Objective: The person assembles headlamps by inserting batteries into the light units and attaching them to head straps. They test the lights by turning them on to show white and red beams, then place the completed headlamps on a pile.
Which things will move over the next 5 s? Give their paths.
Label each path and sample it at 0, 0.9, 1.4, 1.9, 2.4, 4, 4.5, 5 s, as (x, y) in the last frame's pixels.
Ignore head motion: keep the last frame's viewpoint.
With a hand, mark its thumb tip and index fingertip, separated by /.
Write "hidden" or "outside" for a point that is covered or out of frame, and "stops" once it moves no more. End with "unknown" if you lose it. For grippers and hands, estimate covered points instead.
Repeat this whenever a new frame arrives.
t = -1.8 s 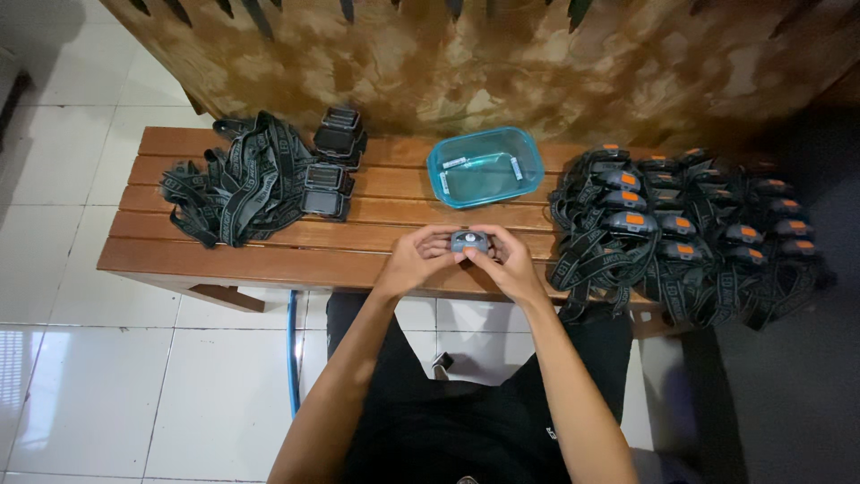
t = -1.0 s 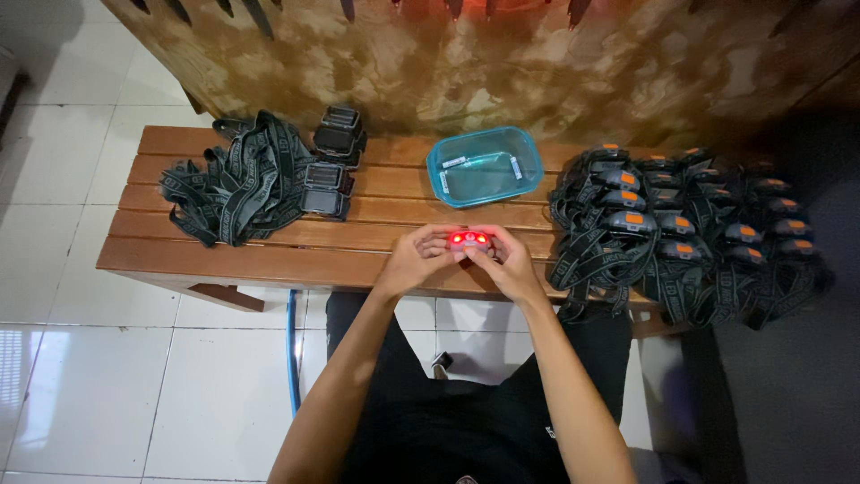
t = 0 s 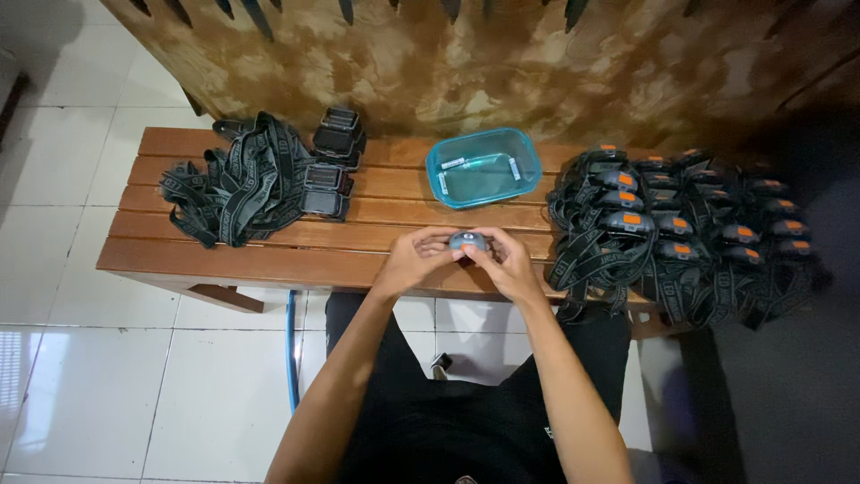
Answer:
dark grey lettered head strap: hidden hidden (211, 210) (189, 186) (397, 295) (420, 293) (445, 295) (465, 314)
left hand: (463, 258)/(459, 227) (431, 224)/(439, 224) (232, 207)/(216, 198) (180, 162)/(181, 162) (364, 242)/(374, 224) (408, 295)/(419, 253) (441, 306)/(444, 264) (427, 304)/(429, 302)
right hand: (466, 250)/(470, 231) (468, 245)/(478, 225) (472, 247)/(480, 227) (477, 248)/(484, 230) (445, 307)/(440, 252) (736, 442)/(734, 446) (465, 346)/(479, 308) (506, 313)/(496, 300)

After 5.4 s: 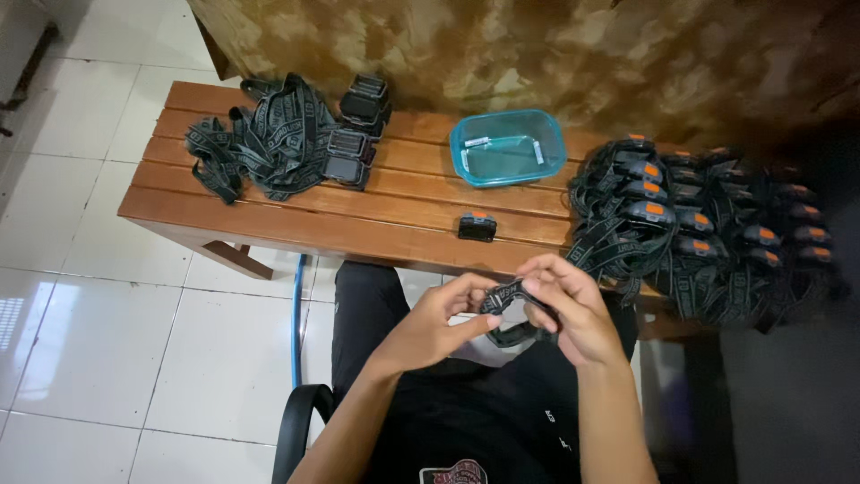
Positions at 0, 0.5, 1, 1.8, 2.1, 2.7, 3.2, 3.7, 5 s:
dark grey lettered head strap: (511, 309) (500, 292) (490, 299) (483, 291) (489, 288) (502, 283) (474, 285) (470, 283) (489, 285)
left hand: (500, 322)/(503, 288) (461, 267)/(461, 280) (462, 260)/(470, 273) (492, 307)/(495, 266) (491, 312)/(494, 258) (467, 298)/(467, 263) (498, 286)/(497, 243) (439, 280)/(432, 266) (452, 274)/(467, 250)
right hand: (530, 286)/(522, 271) (554, 285)/(553, 264) (502, 308)/(500, 274) (497, 290)/(491, 260) (511, 299)/(522, 285) (564, 267)/(562, 277) (482, 312)/(482, 252) (515, 311)/(521, 261) (511, 304)/(511, 268)

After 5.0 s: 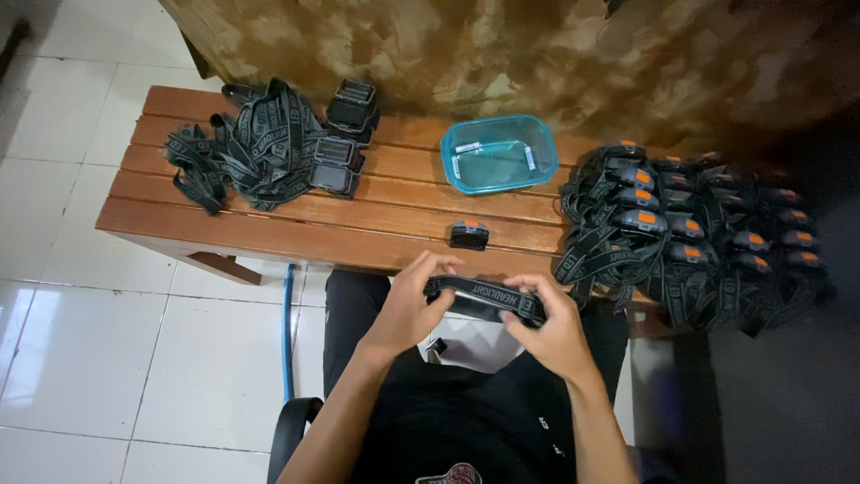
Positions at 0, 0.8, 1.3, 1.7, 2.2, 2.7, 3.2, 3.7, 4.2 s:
dark grey lettered head strap: (484, 298) (474, 270) (479, 275) stops
left hand: (447, 288)/(462, 264) (461, 231)/(470, 214) (461, 219)/(475, 222) (463, 216)/(470, 224) (478, 214)/(487, 222) (495, 242)/(479, 214) (458, 222)/(460, 202) (492, 268)/(478, 209) (476, 237)/(474, 216)
right hand: (506, 317)/(506, 281) (479, 235)/(490, 238) (484, 244)/(490, 247) (476, 254)/(482, 250) (479, 249)/(485, 246) (491, 241)/(497, 236) (496, 244)/(499, 241) (498, 243)/(497, 237) (505, 238)/(500, 231)

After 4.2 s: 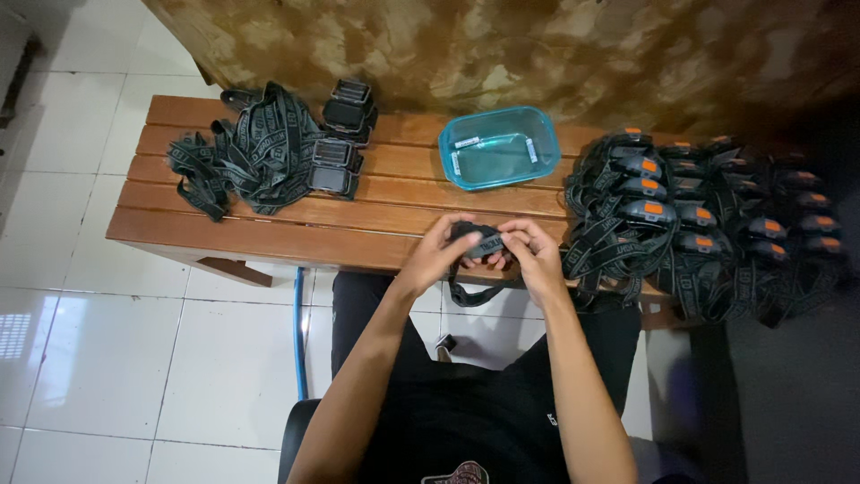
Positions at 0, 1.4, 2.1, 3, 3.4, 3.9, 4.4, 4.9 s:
grey headlamp unit with orange button: (473, 238) (467, 235) (478, 238) (510, 236) stops
left hand: (474, 236)/(472, 214) (477, 244)/(470, 212) (468, 224)/(477, 224) (468, 230)/(477, 236) (485, 239)/(488, 241) (480, 226)/(482, 230) (482, 230)/(483, 231) (473, 234)/(473, 228)
right hand: (505, 236)/(500, 228) (492, 243)/(490, 248) (497, 237)/(495, 235) (503, 246)/(505, 217) (497, 246)/(506, 219) (499, 240)/(498, 224) (502, 231)/(496, 224) (509, 244)/(508, 222)

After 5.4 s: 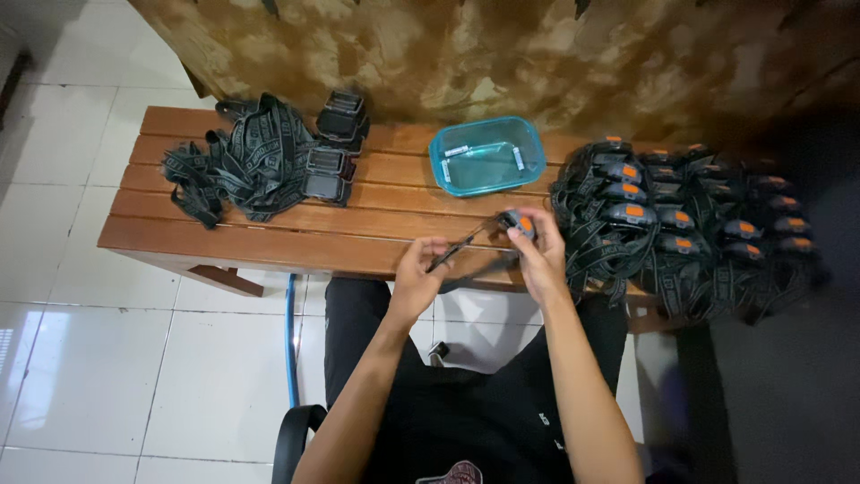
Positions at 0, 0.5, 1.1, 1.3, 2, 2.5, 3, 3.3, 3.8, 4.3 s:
grey headlamp unit with orange button: (517, 225) (526, 239) (585, 262) (608, 255) (626, 236) (560, 245) (500, 223) stops
dark grey lettered head strap: (468, 262) (470, 271) (511, 295) (521, 301) (562, 299) (499, 292) (481, 266) stops
left hand: (449, 259)/(442, 241) (449, 273)/(440, 254) (487, 306)/(485, 293) (501, 317)/(497, 313) (532, 316)/(535, 333) (459, 286)/(476, 297) (487, 228)/(486, 218) stops
right hand: (506, 226)/(519, 208) (513, 247)/(524, 219) (569, 275)/(587, 241) (600, 270)/(617, 235) (623, 246)/(632, 223) (553, 257)/(561, 229) (505, 221)/(498, 212) (505, 230)/(510, 212) (504, 230)/(513, 213) (499, 225)/(498, 209)

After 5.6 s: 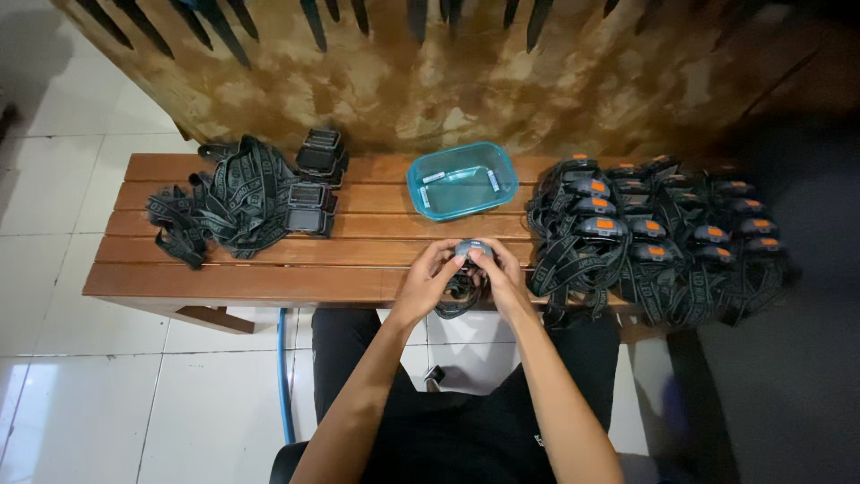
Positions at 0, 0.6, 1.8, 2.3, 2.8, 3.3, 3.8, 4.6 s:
grey headlamp unit with orange button: (472, 250) (474, 251) (677, 204) (650, 172) (652, 167) (635, 171) stops
dark grey lettered head strap: (460, 293) (461, 293) (624, 264) (648, 215) (653, 207) (638, 208) stops
headlamp unit with open battery cover: (318, 152) (318, 152) (318, 152) (318, 152) (318, 152) (318, 152) (316, 153) (452, 262)
left hand: (464, 258)/(463, 238) (466, 262)/(462, 243) (551, 332)/(558, 295) (440, 306)/(448, 296) (363, 289)/(362, 278) (328, 221)/(272, 202) (336, 167)/(282, 147) (446, 286)/(450, 239)
right hand: (473, 251)/(471, 242) (474, 253)/(471, 243) (667, 221)/(693, 194) (650, 184)/(655, 158) (664, 182)/(673, 139) (495, 242)/(487, 235) (489, 250)/(486, 237) (474, 245)/(466, 232)

